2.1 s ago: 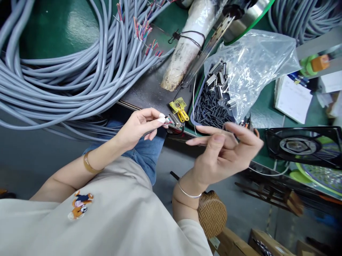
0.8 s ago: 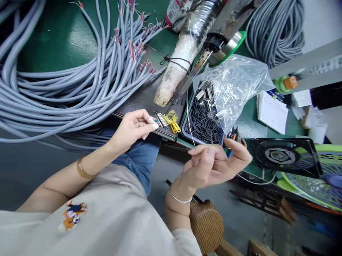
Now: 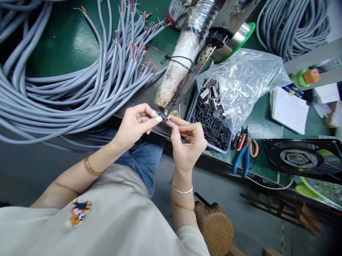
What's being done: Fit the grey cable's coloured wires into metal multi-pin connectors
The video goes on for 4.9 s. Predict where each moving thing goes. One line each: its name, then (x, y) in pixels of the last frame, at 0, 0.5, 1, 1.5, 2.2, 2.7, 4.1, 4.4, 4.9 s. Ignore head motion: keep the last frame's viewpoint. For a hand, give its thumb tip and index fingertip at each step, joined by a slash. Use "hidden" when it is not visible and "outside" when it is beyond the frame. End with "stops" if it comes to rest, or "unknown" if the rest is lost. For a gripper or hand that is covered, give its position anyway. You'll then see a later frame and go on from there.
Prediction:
grey cable with coloured wire ends: (151, 119) (152, 117) (152, 116) (152, 116) (151, 119) (150, 119) (147, 126) (149, 132) (148, 136)
metal multi-pin connector: (165, 114) (168, 114) (169, 113) (168, 113) (165, 115) (165, 116) (164, 118) (165, 123) (166, 133)
thin silver solder wire: (180, 110) (177, 109) hidden hidden (182, 113) (185, 115) (178, 108) (177, 110) (178, 115)
left hand: (168, 120)/(153, 119) (170, 117)/(156, 117) (170, 117)/(155, 117) (169, 116)/(156, 117) (168, 121)/(155, 120) (164, 121)/(154, 120) (163, 126)/(158, 122) (159, 131)/(160, 136) (159, 138)/(158, 136)
right hand: (173, 127)/(176, 132) (172, 123)/(174, 127) (171, 122)/(171, 124) (169, 120)/(169, 123) (170, 123)/(171, 126) (190, 130)/(197, 123) (171, 127)/(170, 130) (170, 132)/(170, 134) (173, 138)/(175, 139)

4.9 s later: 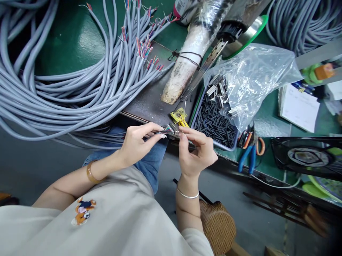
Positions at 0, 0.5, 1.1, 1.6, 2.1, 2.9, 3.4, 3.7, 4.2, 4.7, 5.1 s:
grey cable with coloured wire ends: (154, 134) (156, 138) (153, 139) (150, 142) (150, 145) (139, 154) (143, 148) (118, 143) stops
metal multi-pin connector: (173, 130) (175, 138) (172, 138) (169, 139) (167, 139) (165, 136) (146, 139) (134, 141) stops
thin silver solder wire: (185, 112) (191, 116) (190, 111) (190, 112) (189, 111) (182, 114) (202, 117) (209, 121) (226, 132) (214, 130) (216, 134)
grey cable with coloured wire ends: hidden hidden hidden hidden hidden hidden hidden (125, 87) (154, 154) (138, 65) hidden
grey cable with coloured wire ends: hidden hidden hidden hidden hidden hidden hidden hidden (147, 107) (147, 107) (154, 105)
left hand: (165, 136)/(164, 133) (168, 144)/(162, 140) (167, 147)/(159, 140) (167, 153)/(158, 143) (164, 155)/(155, 144) (158, 147)/(152, 149) (152, 149)/(154, 148) (133, 90)/(133, 89) (164, 157)/(165, 153) (145, 67)/(145, 62) (151, 106)/(149, 107)
right hand: (180, 136)/(182, 136) (178, 132)/(181, 137) (177, 132)/(181, 138) (173, 133)/(177, 139) (168, 133)/(173, 139) (161, 137)/(165, 141) (209, 145)/(205, 146) unknown

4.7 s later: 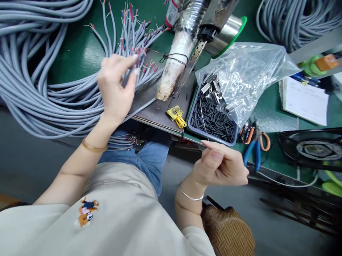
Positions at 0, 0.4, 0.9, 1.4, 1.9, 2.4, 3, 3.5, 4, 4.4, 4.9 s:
thin silver solder wire: (203, 119) (205, 123) (208, 118) (185, 107) (183, 101) stops
grey cable with coloured wire ends: (144, 106) (150, 102) (162, 151) (149, 127) (153, 128) (154, 130) (154, 127) (154, 128) stops
left hand: (140, 69)/(139, 65) (148, 105)/(147, 106) (165, 148)/(165, 147) (160, 126)/(155, 132) (168, 131)/(158, 132) (170, 136)/(160, 131) (164, 127)/(158, 135) (165, 127)/(158, 134) (167, 129)/(158, 134) (169, 136)/(161, 135) (165, 136)/(163, 135)
right hand: (216, 151)/(205, 139) (213, 153)/(201, 141) (230, 148)/(216, 138) (177, 129)/(173, 129) (165, 127)/(162, 129) (168, 129)/(165, 131) (165, 127)/(164, 129) (165, 128)/(164, 131) (165, 129)/(165, 131) (167, 131)/(163, 131) (168, 132)/(162, 131)

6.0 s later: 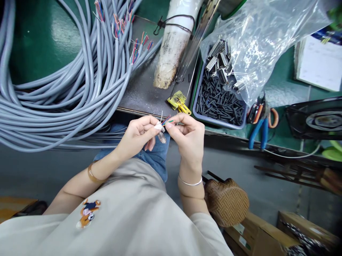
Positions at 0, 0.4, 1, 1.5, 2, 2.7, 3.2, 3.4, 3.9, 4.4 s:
thin silver solder wire: (189, 87) (189, 86) (188, 87) (188, 87) (187, 89) (188, 89) (187, 88) (187, 88) (186, 89) (195, 100)
left hand: (169, 127)/(159, 131) (169, 127)/(160, 130) (171, 131)/(162, 128) (173, 137)/(164, 131) (173, 138)/(166, 134) (177, 140)/(161, 131) (172, 133)/(159, 130) (167, 129)/(163, 131) (165, 131)/(160, 135) (171, 127)/(160, 130)
right hand: (165, 124)/(166, 127) (164, 124)/(165, 126) (168, 125)/(168, 128) (169, 126)/(168, 129) (169, 127)/(169, 130) (167, 127)/(167, 129) (165, 126)/(165, 129) (166, 127)/(166, 129) (176, 126)/(172, 124) (187, 129)/(181, 120)

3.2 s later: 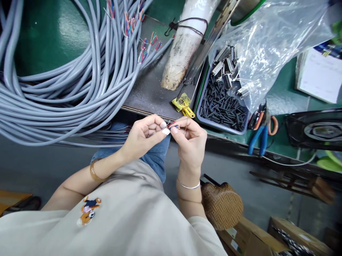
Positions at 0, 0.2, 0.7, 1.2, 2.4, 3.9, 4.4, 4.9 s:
thin silver solder wire: (194, 91) (194, 91) (194, 91) (203, 103) (212, 100) (209, 106) hidden hidden
grey cable with coloured wire ends: (157, 132) (156, 131) (156, 132) (157, 128) (118, 134) (139, 135) (157, 154) (146, 125)
left hand: (177, 135)/(164, 131) (172, 130)/(168, 132) (170, 132)/(165, 135) (177, 128)/(165, 131) (119, 133)/(120, 133) (152, 137)/(148, 141) (169, 160)/(161, 163) (158, 123)/(152, 125)
right hand: (169, 127)/(169, 130) (171, 128)/(171, 130) (182, 127)/(177, 126) (192, 131)/(187, 122) (211, 135)/(223, 120) (193, 136)/(195, 138) (238, 84)/(237, 83) (224, 80)/(224, 81)

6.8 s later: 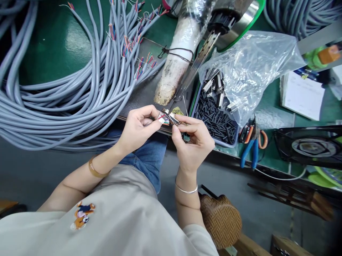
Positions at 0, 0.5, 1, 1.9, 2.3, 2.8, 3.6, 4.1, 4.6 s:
thin silver solder wire: (185, 105) (184, 105) (185, 107) (184, 108) (183, 108) (183, 108) (182, 105) (198, 108) (189, 102)
right hand: (174, 126)/(175, 132) (175, 125)/(174, 129) (173, 127)/(176, 133) (172, 124)/(173, 128) (171, 127)/(172, 131) (174, 127)/(174, 130) (170, 127)/(170, 130) (205, 137)/(219, 129) (172, 126)/(173, 128)

